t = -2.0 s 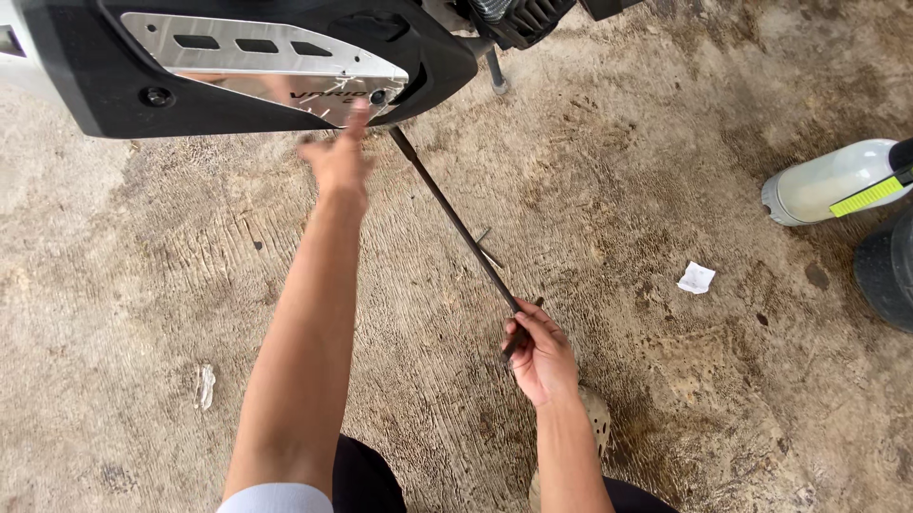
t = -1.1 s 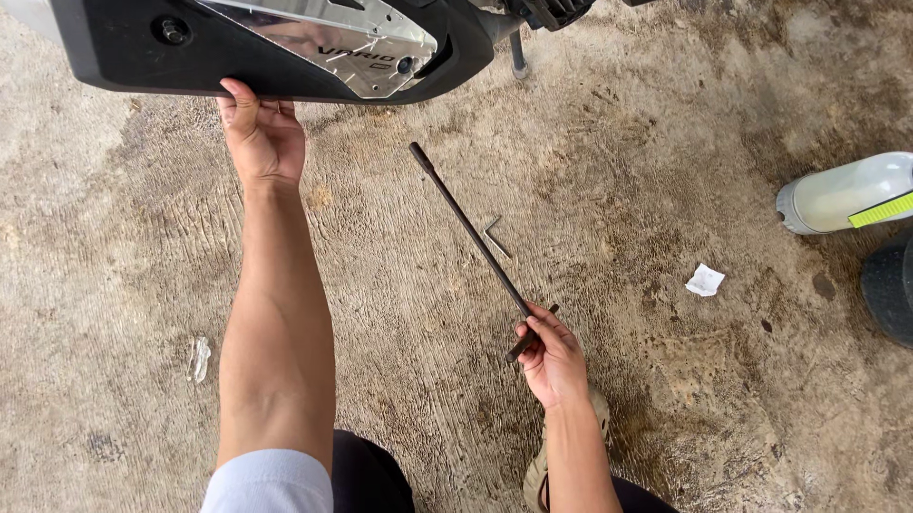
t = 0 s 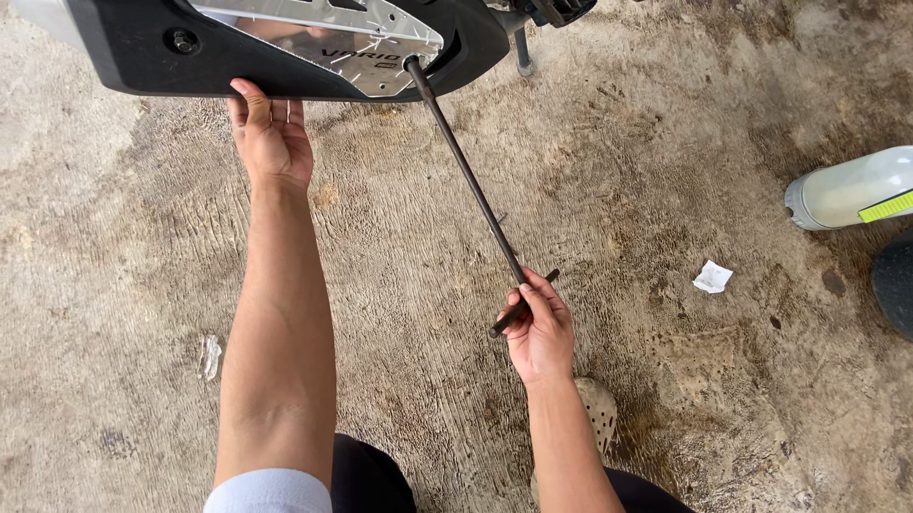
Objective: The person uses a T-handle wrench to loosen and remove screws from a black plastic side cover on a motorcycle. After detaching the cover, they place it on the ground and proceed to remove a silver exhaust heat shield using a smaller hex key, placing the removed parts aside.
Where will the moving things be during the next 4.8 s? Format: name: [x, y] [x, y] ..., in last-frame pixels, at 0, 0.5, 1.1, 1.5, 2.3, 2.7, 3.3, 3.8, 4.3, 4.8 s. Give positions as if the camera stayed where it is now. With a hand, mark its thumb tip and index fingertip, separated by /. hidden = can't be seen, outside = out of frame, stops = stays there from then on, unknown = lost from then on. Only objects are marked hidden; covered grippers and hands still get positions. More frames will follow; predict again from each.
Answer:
T-handle socket wrench: [474, 185] [473, 180] [495, 176] [495, 171] [485, 166] [484, 177] [487, 197] [478, 179] [483, 175] [487, 177]
left hand: [238, 82]/[245, 69] [242, 61]/[269, 67] [474, 102]/[472, 109] [472, 108]/[467, 108] outside/[237, 91] outside/[245, 83] outside/[217, 93] outside/[216, 105] outside/[236, 82] outside/[234, 84]
right hand: [526, 286]/[519, 267] [519, 280]/[507, 259] [533, 267]/[550, 244] [587, 276]/[559, 250] [544, 259]/[534, 234] [536, 272]/[528, 245] [545, 286]/[536, 262] [534, 275]/[527, 252] [538, 273]/[530, 249] [548, 264]/[532, 244]

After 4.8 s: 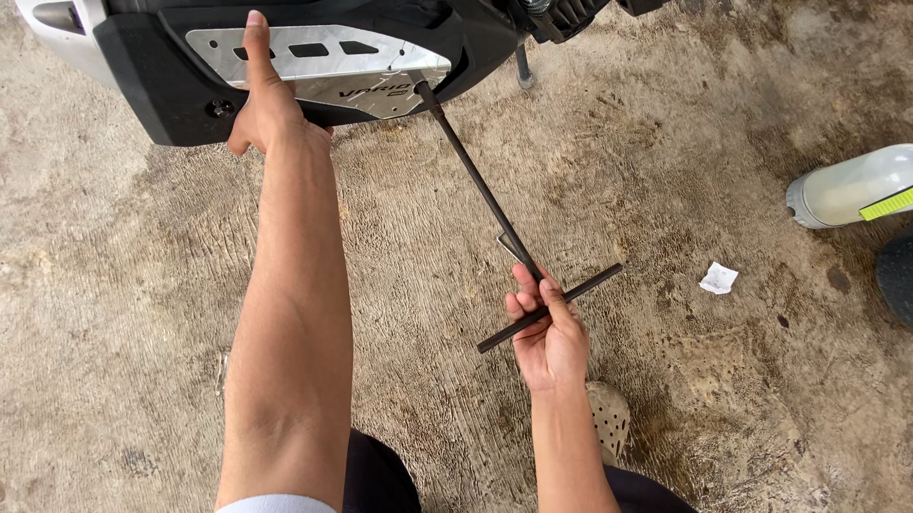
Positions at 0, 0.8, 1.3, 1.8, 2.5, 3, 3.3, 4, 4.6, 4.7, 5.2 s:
T-handle socket wrench: [489, 197] [466, 202] [473, 202] [471, 205] [484, 193] [485, 195] [481, 191] [483, 199] [493, 196] [492, 189] [480, 198]
left hand: [262, 16]/[239, 118] [279, 32]/[271, 110] [355, 78]/[339, 125] [464, 153]/[464, 163] [463, 139]/[466, 147] [460, 133]/[466, 140] [461, 136]/[465, 146] [461, 136]/[463, 145] [467, 132]/[470, 140] [464, 132]/[466, 139] [361, 76]/[301, 137]
right hand: [553, 280]/[537, 261] [489, 315]/[472, 299] [501, 308]/[482, 295] [499, 306]/[483, 299] [513, 283]/[502, 278] [557, 290]/[501, 308] [519, 276]/[523, 266] [525, 304]/[536, 281] [529, 317]/[527, 288] [562, 315]/[573, 298] [528, 262]/[513, 246]

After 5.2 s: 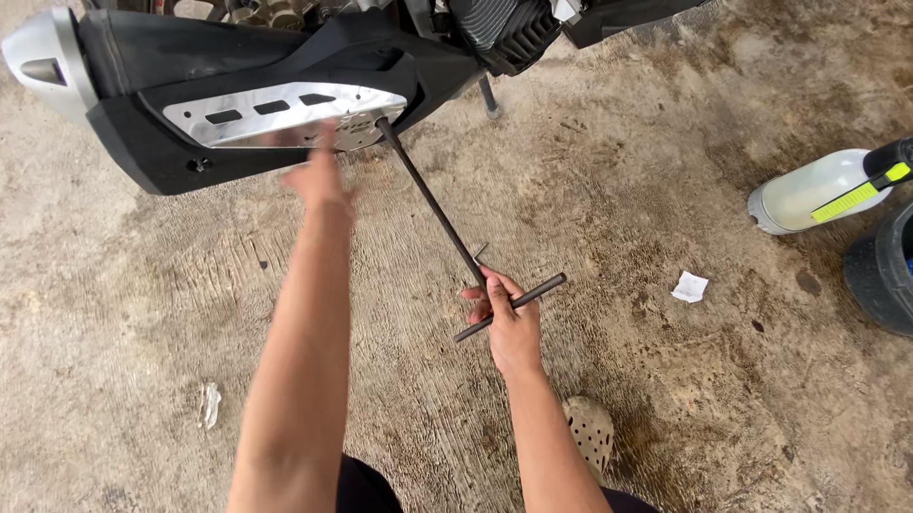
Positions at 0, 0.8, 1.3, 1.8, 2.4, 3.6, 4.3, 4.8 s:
T-handle socket wrench: [445, 221] [470, 249] [521, 262] [575, 250] [744, 338] [638, 299] [688, 375] [688, 353]
black exhaust cover with silver plate: [282, 111] [280, 136] [328, 223] [381, 312] [556, 320] [588, 311] [620, 320] [620, 320]
left hand: [331, 118]/[281, 174] [227, 108]/[186, 146] [251, 230]/[231, 242] [273, 296]/[294, 281] [475, 288]/[480, 288] [348, 317]/[348, 330] [306, 333]/[309, 337] [370, 323]/[372, 344]
right hand: [493, 278]/[479, 264] [519, 310]/[505, 294] [567, 312]/[553, 300] [623, 252]/[610, 254] [798, 367]/[780, 358] [686, 332]/[669, 330] [708, 423]/[694, 409] [651, 431]/[647, 433]

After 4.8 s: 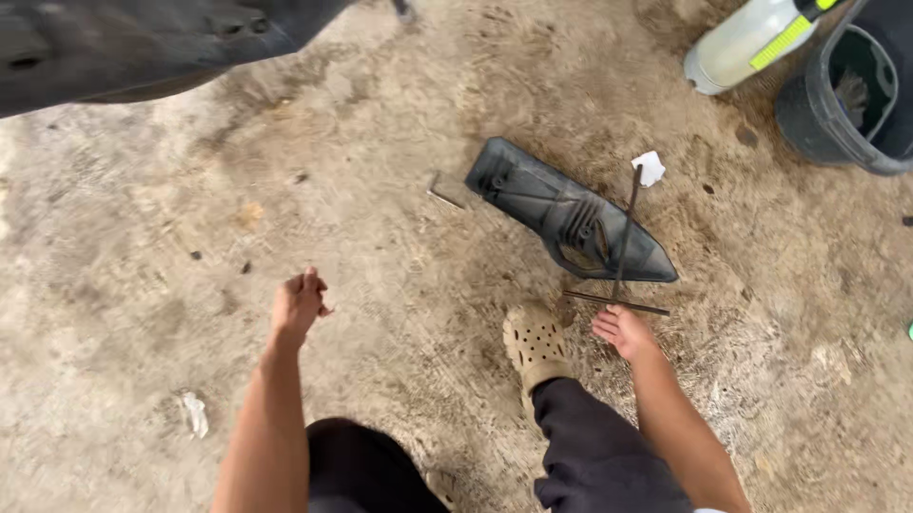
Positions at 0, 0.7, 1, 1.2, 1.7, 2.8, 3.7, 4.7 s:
small L-shaped hex key: [441, 197] [441, 197] [441, 197] [441, 197] [441, 197] [441, 197] [441, 197] [381, 181]
small dark screw: [301, 178] [301, 178] [301, 178] [304, 186] [313, 205] [527, 199] hidden hidden
small dark screw: [245, 266] [245, 266] [245, 266] [235, 250] [259, 250] hidden hidden hidden
left hand: [315, 268]/[325, 290] [244, 280]/[234, 280] [253, 275]/[237, 258] [255, 274]/[255, 273] [278, 255]/[280, 259] [378, 255]/[361, 243] [366, 273]/[356, 267] [321, 218]/[310, 209]
right hand: [608, 298]/[604, 301] [366, 208]/[361, 197] [302, 179]/[294, 167] [302, 172]/[302, 174] [312, 199]/[312, 197] [522, 197]/[525, 195] [462, 188]/[464, 177] [387, 191]/[392, 187]

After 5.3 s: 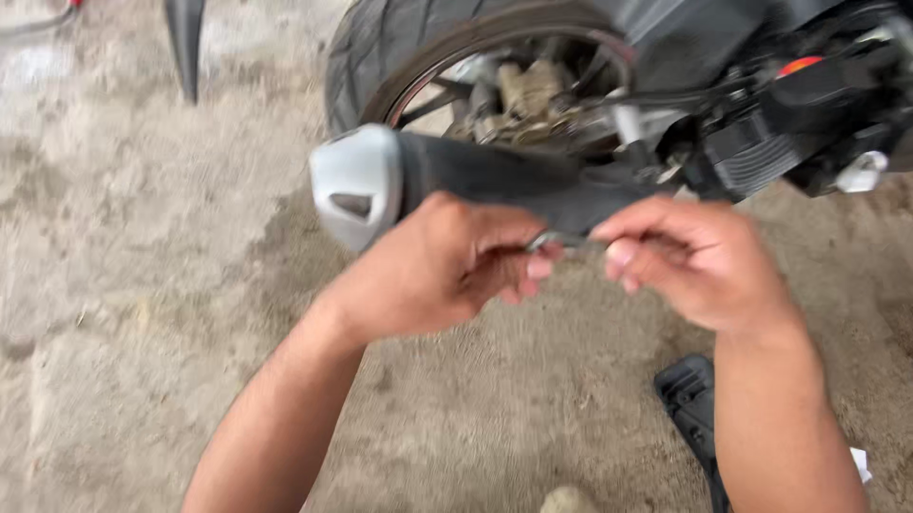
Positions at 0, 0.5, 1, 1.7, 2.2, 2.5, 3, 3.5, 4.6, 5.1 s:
small L-shaped hex key: [568, 239] [372, 201] [319, 201] [297, 217] [315, 217] [323, 217] [313, 204] [305, 204] [300, 205] [311, 206]
left hand: [527, 262]/[551, 258] [302, 231]/[320, 187] [264, 230]/[282, 197] [264, 246]/[269, 242] [282, 240]/[286, 244] [280, 233]/[289, 233] [276, 209]/[279, 203] [274, 197]/[271, 189] [255, 194]/[229, 124] [274, 206]/[253, 176]
right hand: [616, 262]/[602, 245] [441, 220]/[439, 203] [359, 192]/[363, 178] [375, 195]/[372, 182] [363, 218]/[358, 198] [363, 224]/[353, 205] [387, 200]/[370, 180] [375, 210]/[362, 189] [315, 217]/[326, 209] [330, 220]/[336, 208]

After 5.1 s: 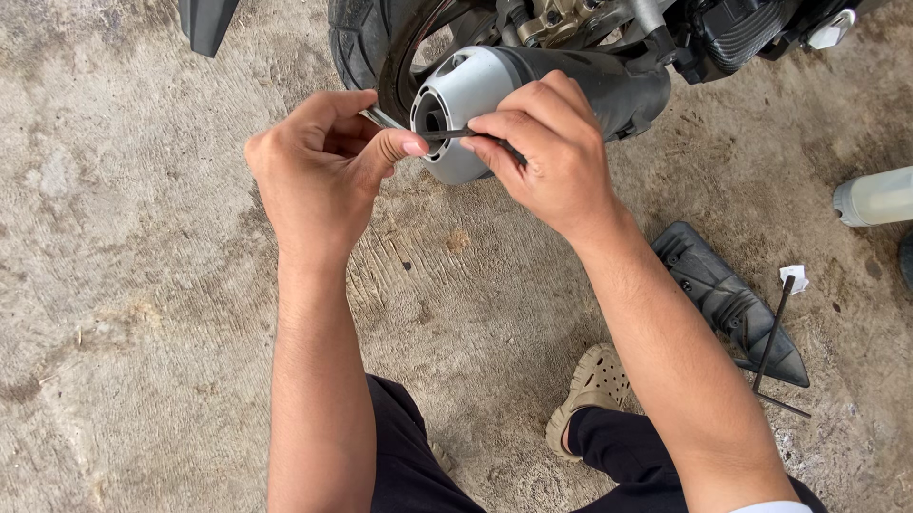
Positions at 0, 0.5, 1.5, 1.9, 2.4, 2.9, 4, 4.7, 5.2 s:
left hand: [420, 134]/[373, 105] [426, 127]/[386, 168] [401, 124]/[408, 156] [420, 160]/[414, 150] [375, 80]/[391, 104] [388, 85]/[383, 82] [421, 119]/[421, 132] [396, 151]/[414, 134] [401, 123]/[413, 139]
right hand: [459, 146]/[476, 130] [477, 154]/[496, 132] [440, 140]/[455, 123] [455, 152]/[480, 113] [470, 155]/[493, 119] [470, 147]/[486, 129] [481, 154]/[498, 123] [455, 143]/[472, 128] [453, 163]/[475, 128]

